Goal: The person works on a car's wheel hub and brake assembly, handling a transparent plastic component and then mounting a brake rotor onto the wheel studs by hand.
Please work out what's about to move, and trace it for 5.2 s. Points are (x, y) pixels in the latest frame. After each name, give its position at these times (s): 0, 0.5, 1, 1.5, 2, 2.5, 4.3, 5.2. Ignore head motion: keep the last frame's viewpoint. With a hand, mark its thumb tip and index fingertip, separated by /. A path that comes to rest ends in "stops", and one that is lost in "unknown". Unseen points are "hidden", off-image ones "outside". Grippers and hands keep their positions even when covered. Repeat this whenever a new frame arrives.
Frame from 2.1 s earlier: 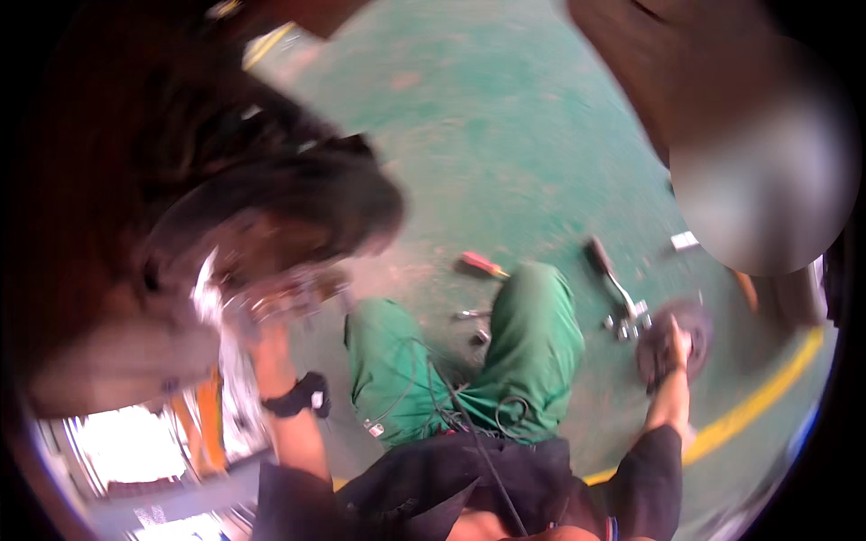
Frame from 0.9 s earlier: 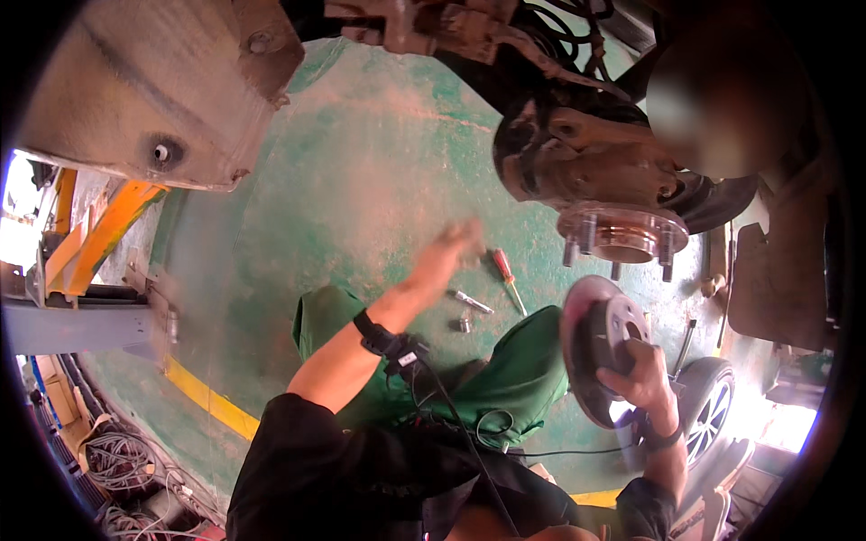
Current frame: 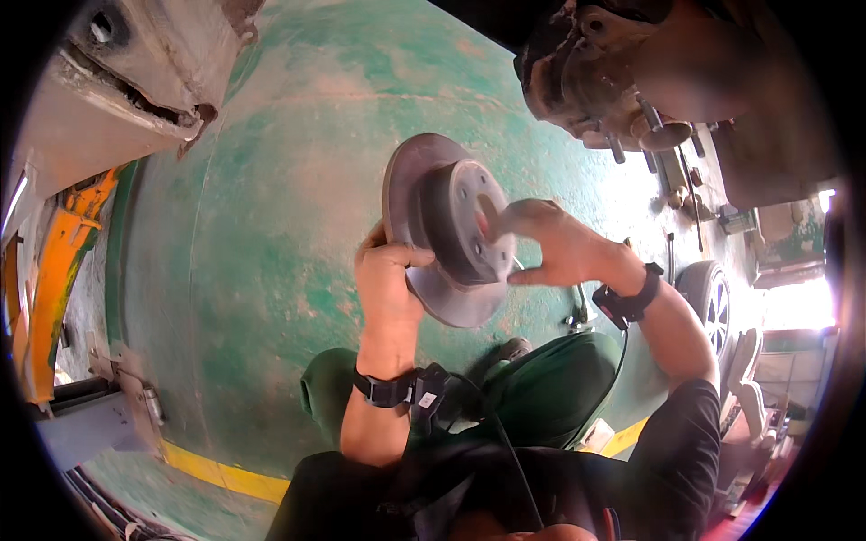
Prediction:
rusty brake rotor: (448, 230) (427, 226) (428, 209) (490, 219) (658, 120) (644, 96) (630, 86) (621, 72)
left hand: (417, 248)/(422, 211) (384, 255)/(384, 216) (289, 282)/(303, 252) (281, 277)/(311, 222) (569, 87)/(532, 131) (521, 54)/(531, 72) (576, 114)/(515, 54) (548, 70)/(513, 39)
right hand: (516, 281)/(505, 235) (492, 210)/(470, 233) (542, 178)/(502, 184) (601, 222)/(567, 212) (708, 178)/(684, 153) (713, 137)/(689, 137) (724, 128)/(718, 107) (714, 105)/(690, 100)

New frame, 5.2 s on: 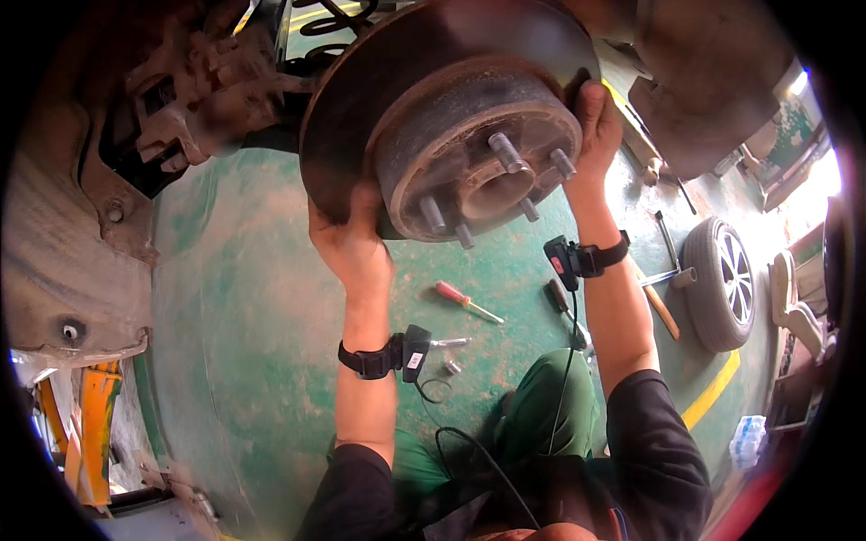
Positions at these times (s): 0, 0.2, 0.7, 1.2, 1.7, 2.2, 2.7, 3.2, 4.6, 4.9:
rusty brake rotor: (453, 124) (451, 123) (456, 130) (442, 147) (413, 186) (416, 170) (453, 135) (461, 122) stops
chrome lug nut: hidden hidden hidden hidden hidden (578, 361) (609, 246) (592, 189) (589, 175) (588, 178)
left hand: (362, 182)/(337, 156) (384, 198)/(334, 161) (445, 233)/(337, 191) (449, 219)/(336, 180) (439, 203)/(366, 167) (437, 213)/(339, 181) (460, 215)/(356, 189) (464, 213)/(356, 193) (470, 209)/(354, 195) (474, 213)/(351, 194)
right hand: (592, 83)/(570, 91) (591, 80)/(568, 89) (584, 115)/(576, 90) (542, 186)/(572, 89) (604, 189)/(600, 180) (572, 366)/(578, 356) (606, 254)/(607, 255) (569, 200)/(598, 180) (591, 163)/(589, 215) (605, 166)/(602, 165)

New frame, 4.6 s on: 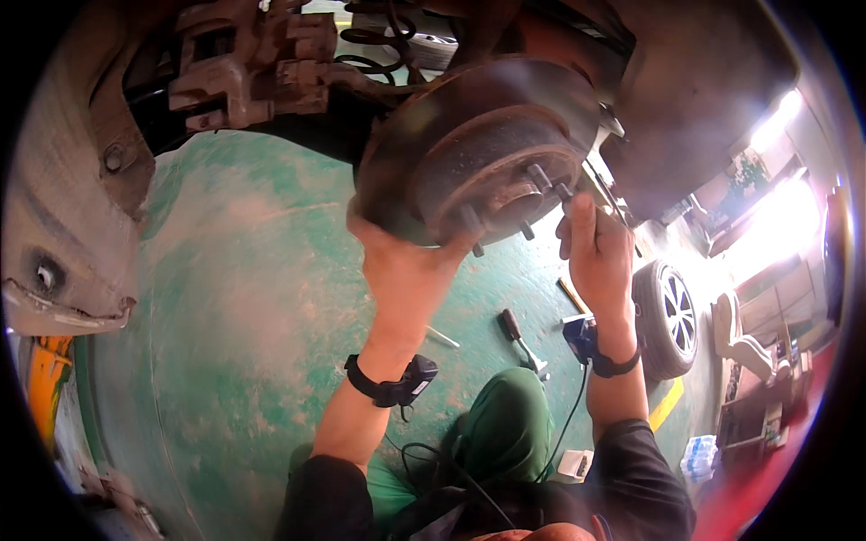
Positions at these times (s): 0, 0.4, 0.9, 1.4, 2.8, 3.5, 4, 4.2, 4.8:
chrome lug nut: (572, 204) (571, 207) (566, 205) (565, 200) (560, 197) (565, 190) stops
left hand: (471, 224)/(364, 199) (474, 228)/(363, 197) (471, 225)/(367, 197) (472, 226)/(368, 195) (475, 222)/(364, 196) (474, 224)/(367, 193) (472, 229)/(363, 192) (473, 233)/(356, 190) (477, 222)/(355, 184)
right hand: (580, 193)/(569, 237) (589, 197)/(583, 197) (569, 249)/(559, 236) (559, 256)/(552, 240) (530, 251)/(543, 240) (550, 197)/(570, 209) (554, 193)/(576, 205) (553, 185)/(571, 200) (547, 199)/(574, 212)

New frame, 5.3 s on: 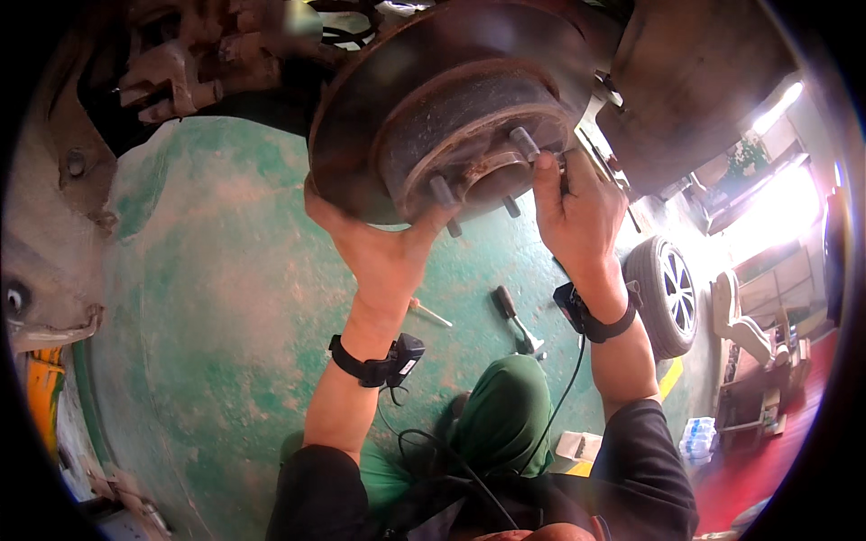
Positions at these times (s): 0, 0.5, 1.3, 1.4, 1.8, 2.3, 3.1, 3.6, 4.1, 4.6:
rusty brake rotor: (453, 111) (451, 117) (453, 112) (452, 113) (455, 115) (446, 167) (449, 139) (451, 114) stops
chrome lug nut: (559, 160) (547, 165) (545, 167) (544, 167) (551, 172) (558, 155) (550, 167) (533, 193) stops
left hand: (459, 199)/(328, 160) (327, 181)/(333, 166) (318, 160)/(330, 162) (318, 161)/(329, 160) (329, 158)/(342, 152) (328, 150)/(341, 132) (323, 159)/(339, 141) (334, 167)/(344, 139) (335, 167)/(347, 142) (341, 162)/(348, 144)
right hand: (539, 155)/(565, 181) (612, 129)/(602, 134) (530, 168)/(557, 174) (529, 166)/(557, 177) (524, 186)/(541, 201) (541, 160)/(559, 171) (537, 169)/(547, 190) (620, 86)/(615, 73) (559, 36)/(566, 11) (560, 24)/(562, 19)

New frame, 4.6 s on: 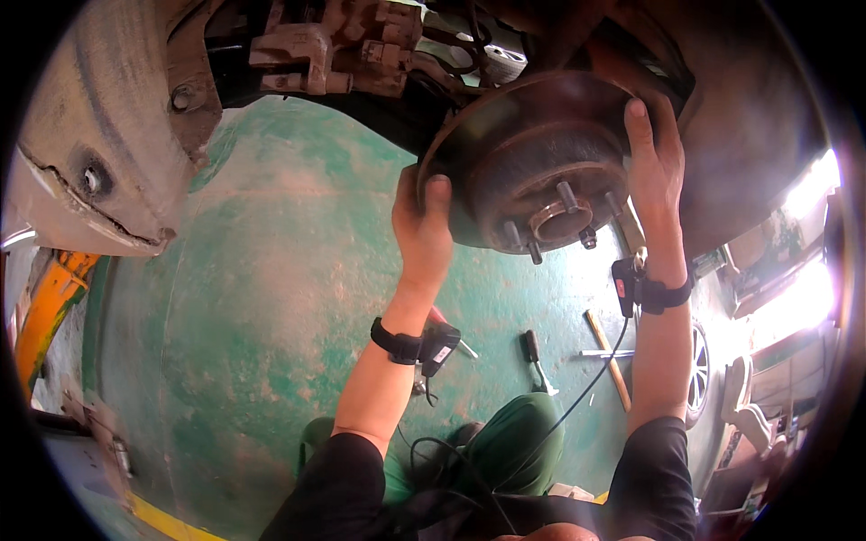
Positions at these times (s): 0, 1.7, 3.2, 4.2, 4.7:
chrome lug nut: (589, 239) (558, 244) (538, 216) stops
left hand: (438, 176)/(440, 163) (440, 207)/(426, 203) (429, 185)/(417, 196) (429, 178)/(417, 171) (434, 171)/(438, 187)
right hand: (634, 99)/(634, 93) (540, 245)/(549, 265) (611, 120)/(620, 82) (609, 80)/(615, 81) (626, 92)/(620, 84)

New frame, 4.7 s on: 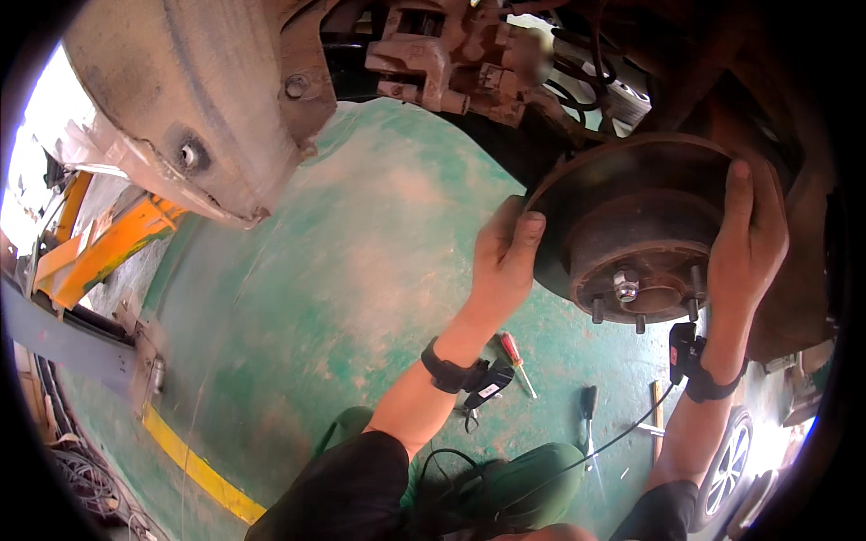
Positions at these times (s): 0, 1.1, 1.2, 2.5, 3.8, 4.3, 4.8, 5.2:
rusty brake rotor: (636, 230) (643, 225) (643, 226) (652, 219) (647, 227) (643, 234) (650, 240) (650, 240)
left hand: (537, 210)/(540, 226) (405, 211)/(423, 215) (405, 193)/(423, 196) (375, 53)/(419, 70) (377, 75)/(405, 83) (446, 45)/(388, 43) (439, 61)/(396, 56) (436, 43)/(404, 45)
right hand: (740, 163)/(735, 151) (722, 185)/(717, 187) (721, 179)/(716, 180) (719, 177)/(715, 182) (703, 205)/(706, 167) (707, 210)/(710, 172) (796, 96)/(782, 76) outside

